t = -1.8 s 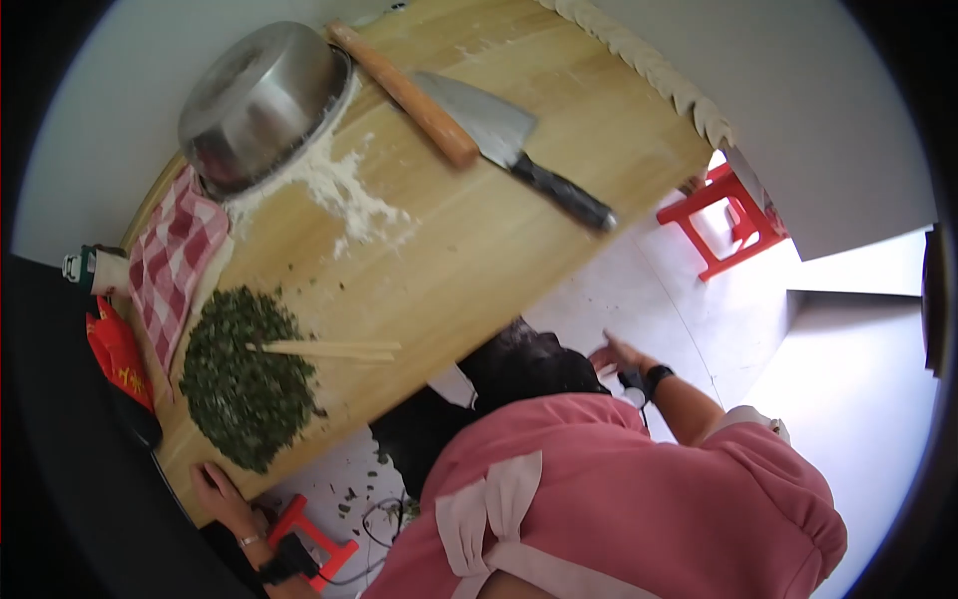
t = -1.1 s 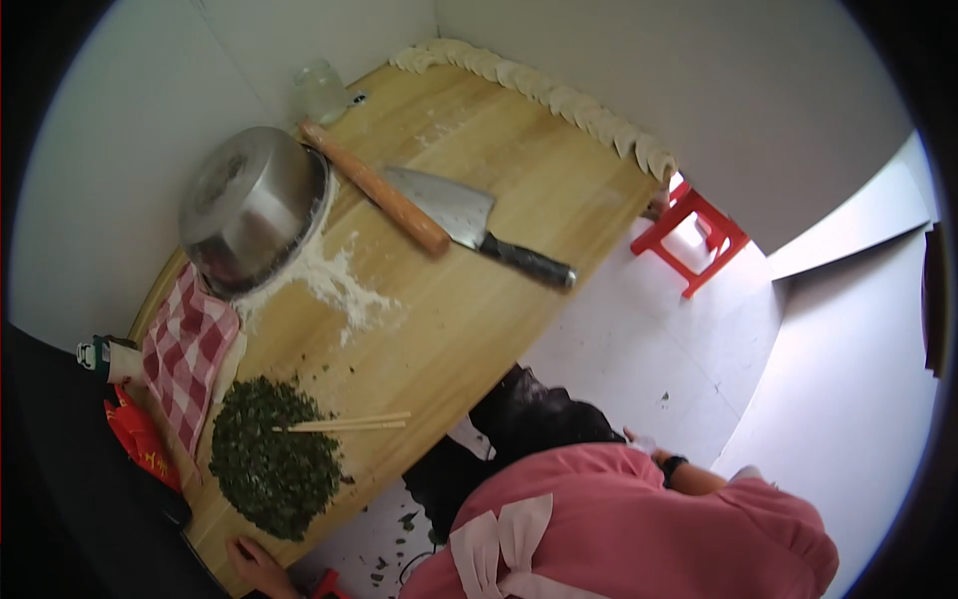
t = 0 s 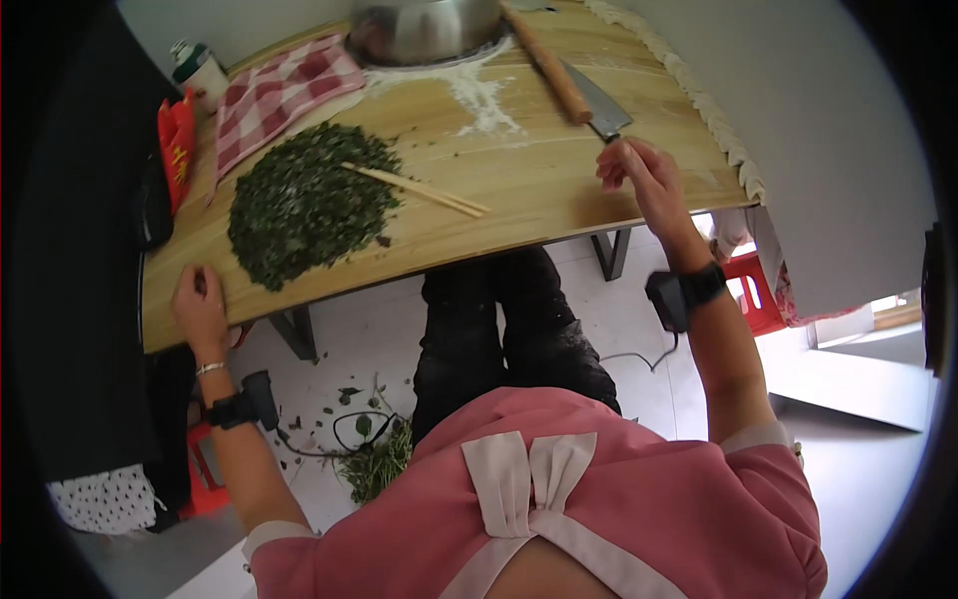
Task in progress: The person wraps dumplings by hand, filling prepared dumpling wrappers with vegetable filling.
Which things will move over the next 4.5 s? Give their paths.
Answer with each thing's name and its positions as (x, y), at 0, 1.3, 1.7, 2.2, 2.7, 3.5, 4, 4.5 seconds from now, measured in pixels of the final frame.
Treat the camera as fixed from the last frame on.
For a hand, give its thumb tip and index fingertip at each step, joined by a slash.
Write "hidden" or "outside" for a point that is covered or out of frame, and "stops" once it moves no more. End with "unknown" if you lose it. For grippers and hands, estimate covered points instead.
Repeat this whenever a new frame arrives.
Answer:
right hand: (628, 147)/(608, 162) (589, 143)/(592, 165) (464, 90)/(485, 97) (338, 90)/(340, 81) (338, 92)/(337, 80) (315, 98)/(311, 88) (318, 119)/(312, 107) (319, 113)/(312, 104)

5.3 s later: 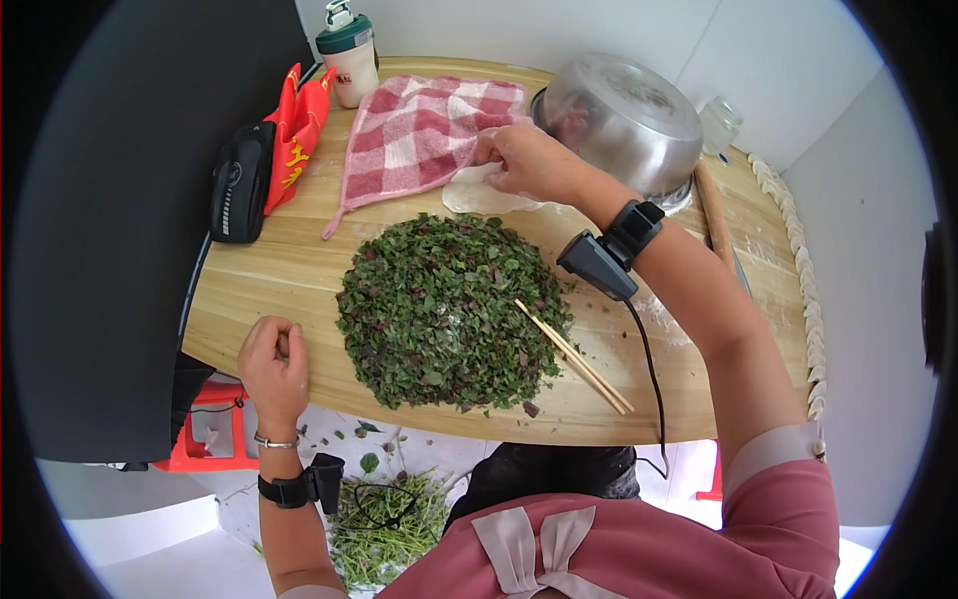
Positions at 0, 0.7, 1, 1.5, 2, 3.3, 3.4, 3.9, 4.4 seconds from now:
round dumpling wrapper: hidden (524, 160) (598, 304) (619, 433) (557, 416) (445, 412) (455, 415) (544, 391) (666, 301)
pinch of chopped green filling: hidden hidden hidden hidden hidden hidden hidden (561, 352) (675, 306)
left hand: (294, 330)/(288, 338) (293, 333)/(288, 342) (355, 383)/(359, 375) (583, 436)/(585, 415) (533, 422)/(555, 376) (400, 421)/(428, 378) (408, 420)/(440, 378) (497, 377)/(545, 343) (671, 284)/(676, 271)
right hand: (492, 171)/(491, 160) (541, 119)/(527, 119) (614, 253)/(599, 248) (639, 419)/(621, 405) (587, 395)/(579, 385) (541, 366)/(542, 353) (547, 356)/(550, 345) (569, 355)/(572, 347) (697, 315)/(703, 297)

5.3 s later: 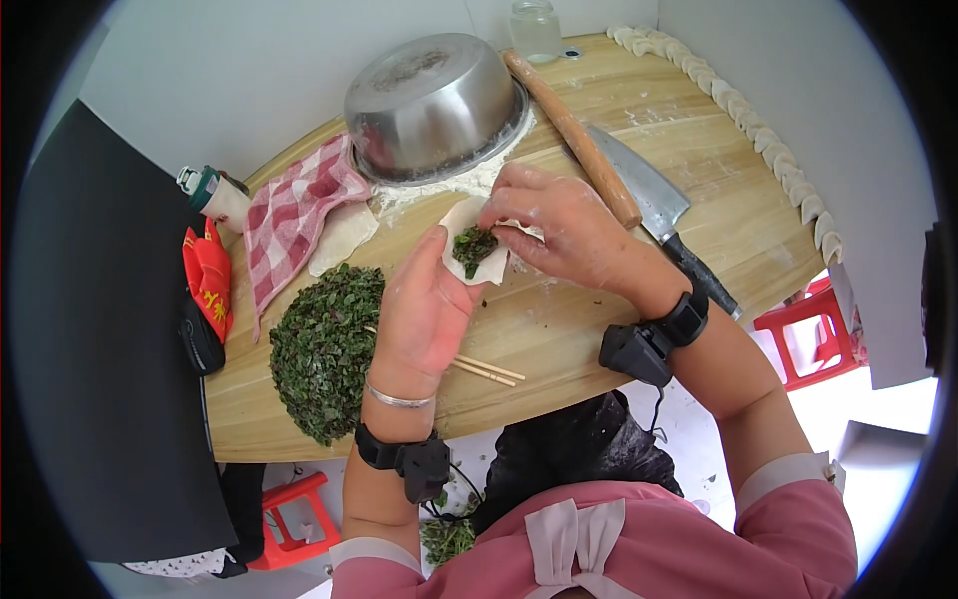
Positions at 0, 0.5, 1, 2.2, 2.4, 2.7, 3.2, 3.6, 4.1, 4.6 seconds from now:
round dumpling wrapper: (474, 244) (471, 242) (459, 237) (445, 233) (445, 232) (448, 233) (453, 242) (453, 246) (453, 244) (464, 241)
pinch of chopped green filling: (474, 247) (474, 239) (456, 235) hidden hidden hidden hidden hidden hidden hidden
left hand: (439, 228)/(472, 208) (469, 258)/(470, 211) (423, 229)/(453, 204) (436, 232)/(439, 212) (436, 233)/(440, 213) (442, 234)/(444, 212) (464, 240)/(460, 216) (465, 241)/(461, 219) (463, 241)/(454, 218) (462, 238)/(455, 212)
right hand: (507, 228)/(491, 221) (504, 227)/(492, 216) (496, 253)/(493, 239) (493, 260)/(516, 243) (492, 251)/(511, 240) (495, 256)/(523, 241) (493, 251)/(516, 239) (497, 255)/(524, 241) (495, 251)/(507, 239) (493, 247)/(514, 235)

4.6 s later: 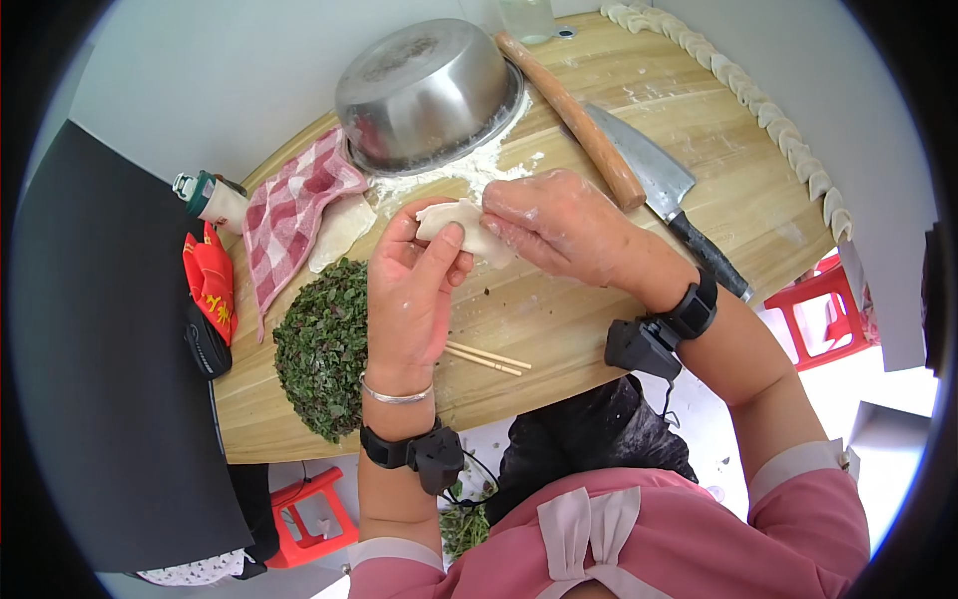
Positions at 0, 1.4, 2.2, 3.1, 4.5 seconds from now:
round dumpling wrapper: (460, 228) (483, 245) (509, 275) (504, 273) (475, 242)
left hand: (457, 225)/(449, 198) (482, 236)/(494, 212) (507, 252)/(517, 235) (499, 246)/(512, 232) (466, 226)/(485, 216)

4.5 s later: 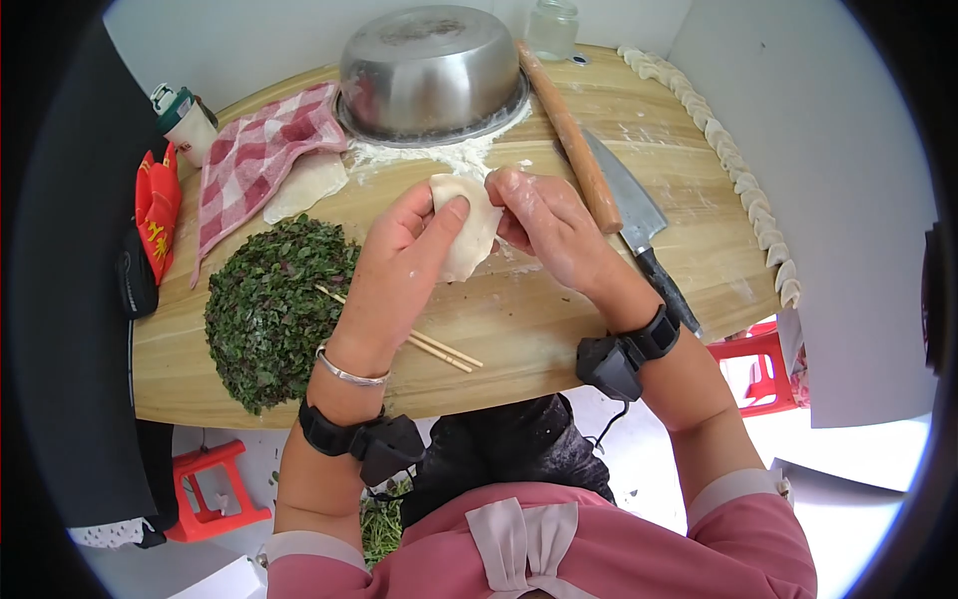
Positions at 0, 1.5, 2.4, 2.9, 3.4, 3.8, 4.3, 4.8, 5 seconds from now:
round dumpling wrapper: (467, 225) (455, 215) (442, 202) (439, 195) (452, 209) (455, 201) (479, 253) (486, 279) (483, 287)
left hand: (467, 205)/(483, 201) (465, 209)/(467, 208) (443, 190)/(454, 187) (438, 187)/(447, 183) (449, 204)/(446, 185) (441, 198)/(450, 180) (482, 234)/(477, 191) (498, 248)/(497, 235) (489, 254)/(490, 241)
right hand: (489, 201)/(500, 218) (488, 206)/(497, 212) (489, 203)/(503, 215) (488, 198)/(500, 212) (494, 201)/(509, 215) (496, 196)/(508, 206) (490, 216)/(496, 221) (496, 231)/(518, 237) (496, 240)/(513, 240)

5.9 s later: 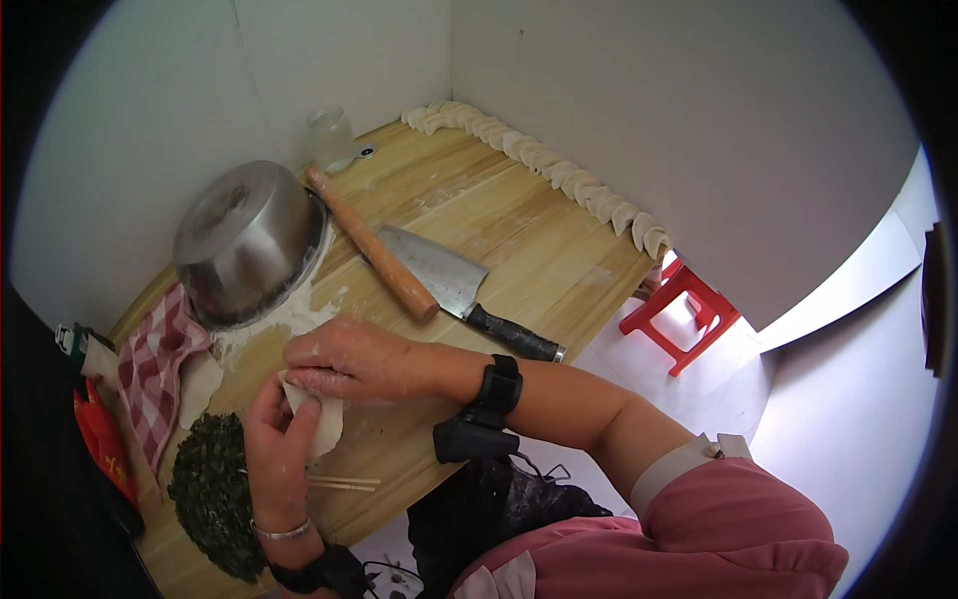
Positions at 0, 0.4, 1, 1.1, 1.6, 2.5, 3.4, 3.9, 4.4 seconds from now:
round dumpling wrapper: (316, 415) (304, 406) (295, 390) (289, 387) (269, 372) (281, 371) (393, 366) (445, 115) (441, 117)
left hand: (310, 392)/(307, 366) (300, 389)/(300, 370) (284, 382)/(293, 369) (276, 379)/(284, 367) (263, 374)/(275, 362) (281, 385)/(261, 365) (294, 403)/(287, 391) (325, 422)/(313, 397) (327, 413)/(316, 391)
right hand: (293, 381)/(314, 376) (290, 378)/(313, 374) (293, 363)/(317, 368) (297, 364)/(321, 368) (289, 354)/(305, 365) (293, 389)/(289, 359) (418, 357)/(392, 327) (452, 122)/(451, 118) (449, 120)/(444, 109)

